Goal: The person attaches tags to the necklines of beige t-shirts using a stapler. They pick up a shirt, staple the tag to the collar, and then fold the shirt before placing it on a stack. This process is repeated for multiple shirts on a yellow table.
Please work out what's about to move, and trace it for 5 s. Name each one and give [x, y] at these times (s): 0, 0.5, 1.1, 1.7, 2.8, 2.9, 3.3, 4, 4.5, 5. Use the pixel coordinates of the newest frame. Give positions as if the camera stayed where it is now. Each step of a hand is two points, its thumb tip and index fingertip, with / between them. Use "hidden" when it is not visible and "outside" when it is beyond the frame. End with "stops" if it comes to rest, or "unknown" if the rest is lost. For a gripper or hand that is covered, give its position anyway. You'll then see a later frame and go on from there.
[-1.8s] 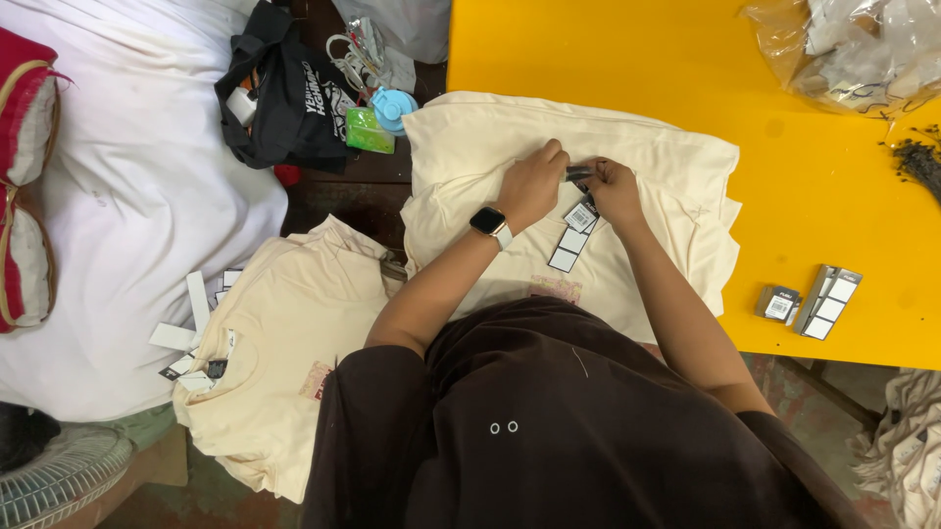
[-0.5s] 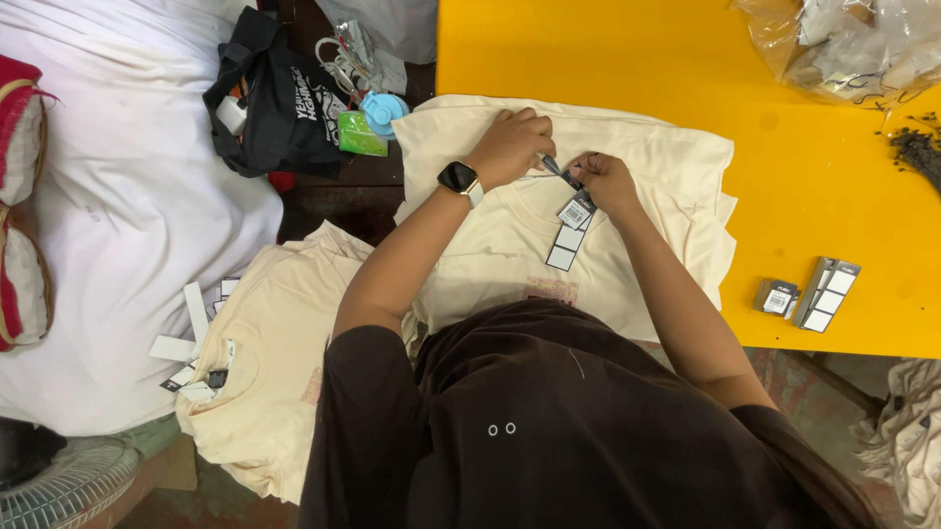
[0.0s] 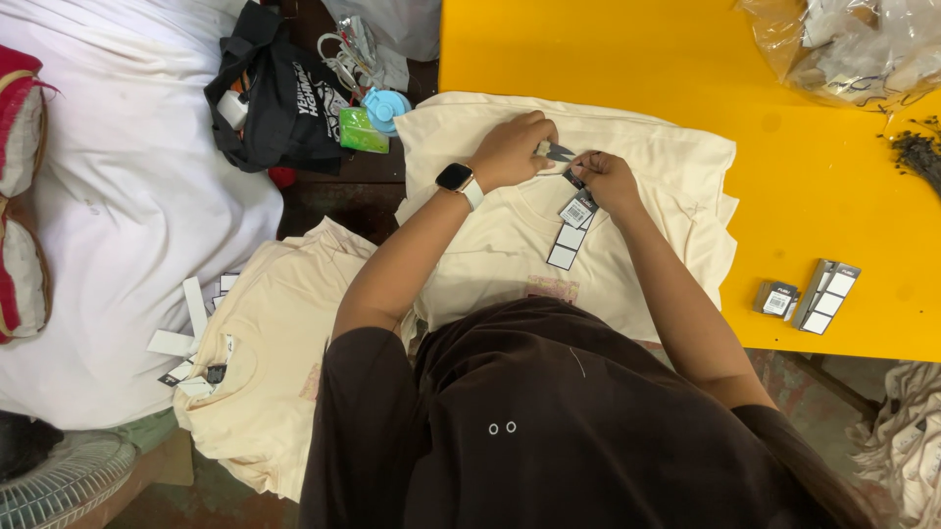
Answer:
black thread snips: [557, 153] [561, 158] [561, 186] [547, 151] [549, 166] [551, 168] [565, 175] [553, 164] [557, 69] hidden
left hand: [552, 165]/[553, 144] [541, 156]/[549, 151] [551, 169]/[552, 172] [546, 165]/[543, 133] [545, 174]/[544, 160] [547, 175]/[548, 162] [554, 179]/[558, 165] [545, 169]/[550, 159] [543, 79]/[555, 62] [425, 106]/[427, 87]
right hand: [571, 169]/[568, 169] [574, 172]/[572, 168] [573, 168]/[570, 167] [571, 169]/[569, 168] [571, 168]/[569, 170] [569, 168]/[568, 168] [572, 166]/[572, 166] [571, 166]/[570, 166] [610, 228]/[600, 190] [689, 333]/[706, 345]

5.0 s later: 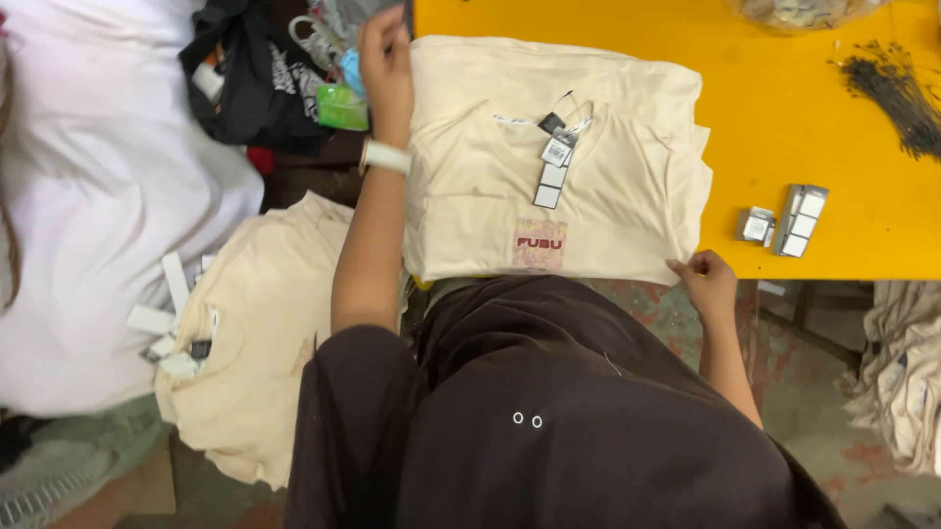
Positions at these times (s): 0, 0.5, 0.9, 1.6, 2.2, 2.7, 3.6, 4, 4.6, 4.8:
beige FUBU t-shirt: [550, 198] [546, 182] [546, 191] [547, 227] [534, 367] [469, 365] [446, 384] [442, 382] [241, 211] [467, 402]
left hand: [399, 31]/[400, 13] [391, 241]/[402, 244] [379, 246]/[378, 247] [372, 331]/[338, 313] outside outside outside outside unknown
right hand: [672, 260]/[689, 271] [680, 248]/[712, 249] [656, 270]/[664, 266] [703, 220]/[717, 226] [842, 157]/[843, 145] [707, 216]/[703, 193] [653, 239]/[621, 219] [633, 216]/[614, 187] [566, 139]/[567, 140] [569, 279]/[548, 279]

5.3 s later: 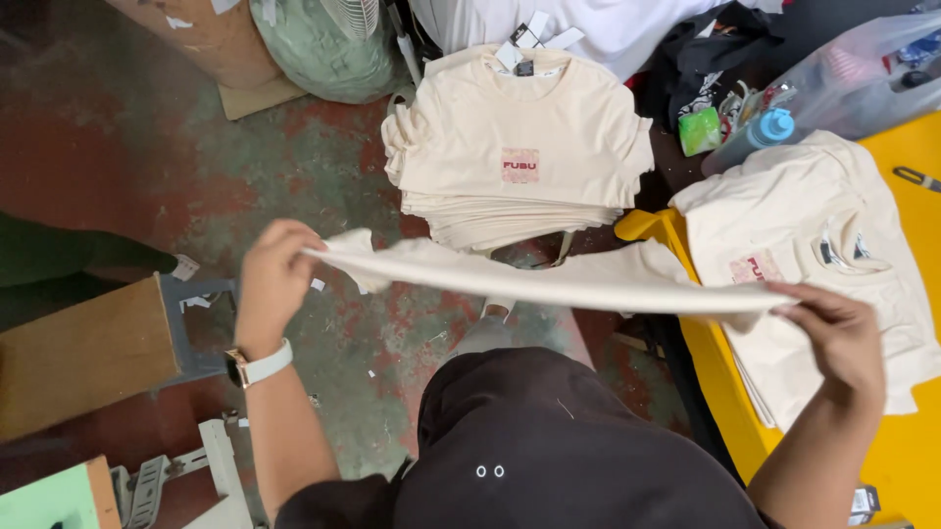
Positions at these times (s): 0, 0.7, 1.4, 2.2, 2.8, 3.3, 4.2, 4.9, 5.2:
beige FUBU t-shirt: [537, 282] [559, 54] [514, 134] [525, 116] stops
small barcode tag: hidden hidden hidden [850, 488] [835, 463] [937, 524] outside [937, 404] [912, 346]
long black and white hang tag: outside outside outside outside outside [880, 511] outside [898, 399] [873, 345]
left hand: [306, 254]/[327, 248] [348, 107]/[359, 99] [591, 202]/[600, 204] [797, 393]/[805, 393] [850, 465]/[839, 461] outside outside [930, 384]/[933, 398] [905, 334]/[908, 342]
right hand: [776, 304]/[775, 280] [743, 126]/[740, 112] [766, 390]/[808, 409] [836, 520]/[892, 518] outside outside outside outside outside

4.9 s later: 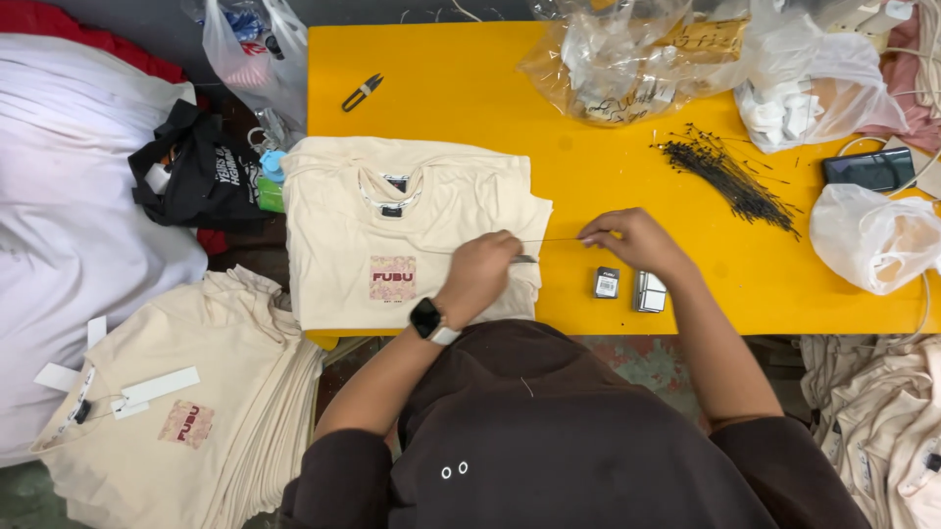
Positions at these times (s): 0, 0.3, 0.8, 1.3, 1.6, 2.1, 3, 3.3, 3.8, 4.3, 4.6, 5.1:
small barcode tag: [522, 259] [457, 273] [397, 292] [366, 249] [357, 239] [343, 235] [367, 251] [373, 256] [373, 256] [373, 256] [373, 256] [389, 245]
long black and white hang tag: [522, 260] [459, 274] [399, 297] [368, 277] [361, 267] [350, 265] [374, 275] [380, 278] [380, 278] [380, 278] [380, 278] [378, 265]
thin string tag fastener: [556, 240] [556, 223] [436, 211] [419, 214] [367, 229] [355, 229] [406, 211] [418, 207] [414, 216] [406, 215] [408, 222] [399, 217]
left hand: [502, 258]/[516, 261] [443, 275]/[451, 275] [385, 293]/[391, 286] [358, 254]/[357, 230] [353, 245]/[350, 224] [348, 244]/[345, 222] [381, 261]/[385, 256] [382, 242]/[384, 227] [395, 221]/[392, 216] [395, 221]/[392, 217] [393, 240]/[394, 237] [418, 271]/[414, 276]
right hand: [586, 238]/[579, 237] [561, 223]/[560, 217] [440, 208]/[433, 198] [420, 218]/[418, 208] [363, 233]/[359, 226] [351, 230]/[350, 233] [402, 230]/[400, 227] [422, 205]/[420, 200] [415, 218]/[411, 206] [402, 219]/[400, 194] [406, 224]/[404, 204] [381, 210]/[385, 206]

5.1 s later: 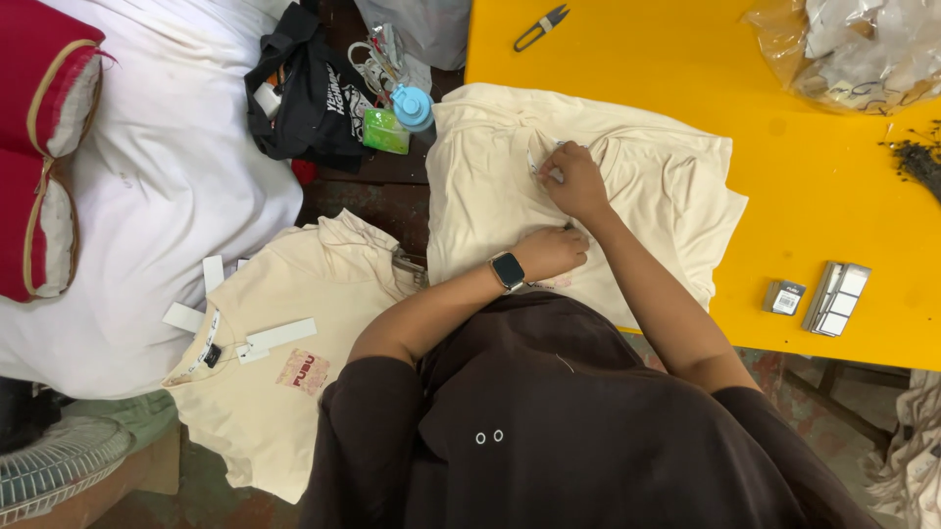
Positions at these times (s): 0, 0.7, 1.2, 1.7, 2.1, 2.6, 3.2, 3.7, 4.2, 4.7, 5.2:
beige FUBU t-shirt: [573, 223] [573, 223] [573, 223] [573, 223] [573, 223] [566, 219] [577, 244] [611, 292] [458, 242] [503, 418] [382, 387]
small barcode tag: [570, 228] [560, 206] [557, 210] [556, 213] [555, 228] [562, 203] [562, 203] hidden hidden hidden hidden
long black and white hang tag: [547, 247] [550, 227] [548, 229] [547, 231] [547, 239] [551, 226] [551, 226] hidden hidden hidden hidden
left hand: [576, 253]/[573, 258] [551, 185]/[553, 182] [549, 186]/[560, 184] [549, 190]/[553, 185] [547, 204]/[550, 205] [382, 258]/[386, 269] [393, 255]/[392, 258] [262, 453]/[233, 488] unknown
right hand: [542, 175]/[547, 172] [560, 171]/[562, 172] [555, 174]/[558, 176] [549, 179]/[553, 183] [550, 199]/[552, 200] [696, 314]/[706, 319] [778, 270]/[805, 268] [933, 201]/[940, 186] [749, 282]/[725, 265] [626, 407]/[603, 393] [412, 331]/[408, 329]

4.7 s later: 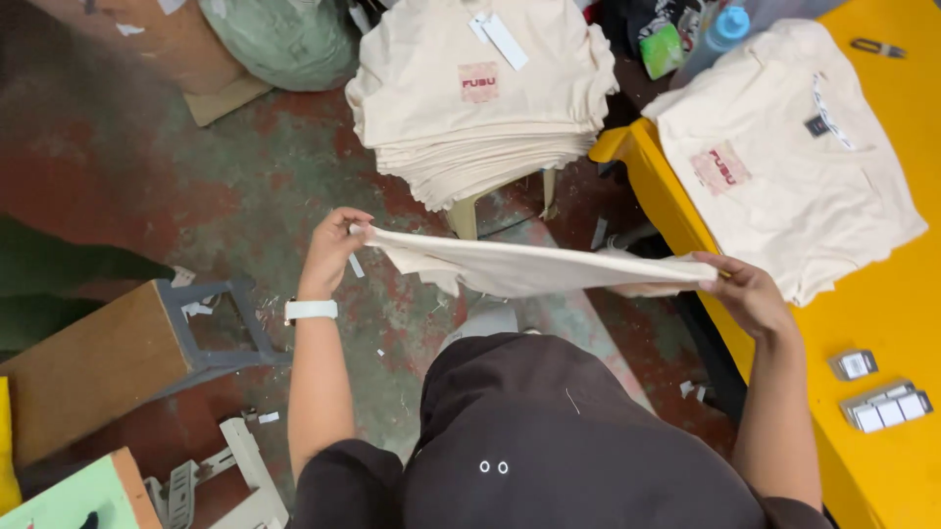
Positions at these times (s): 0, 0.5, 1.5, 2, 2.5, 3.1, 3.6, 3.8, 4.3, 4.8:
beige FUBU t-shirt: [537, 269] [495, 155] [457, 108] [438, 72] stops
small barcode tag: [856, 364] [856, 364] [856, 364] [856, 364] [856, 364] [821, 335] [937, 354] [937, 318] outside outside
long black and white hang tag: [891, 411] [891, 411] [891, 411] [891, 411] [891, 411] [872, 400] [913, 345] [918, 309] outside outside
left hand: [368, 231]/[369, 225] [273, 54]/[286, 52] [547, 104]/[556, 101] [679, 127]/[702, 97] [813, 262]/[829, 255] [831, 331]/[825, 330] outside [938, 311]/outside outside outside
right hand: [703, 283]/[694, 261] [684, 46]/[686, 41] [790, 270]/[806, 294] [813, 307]/[856, 328] [847, 363]/[879, 350] [887, 398]/[914, 399] outside outside outside outside

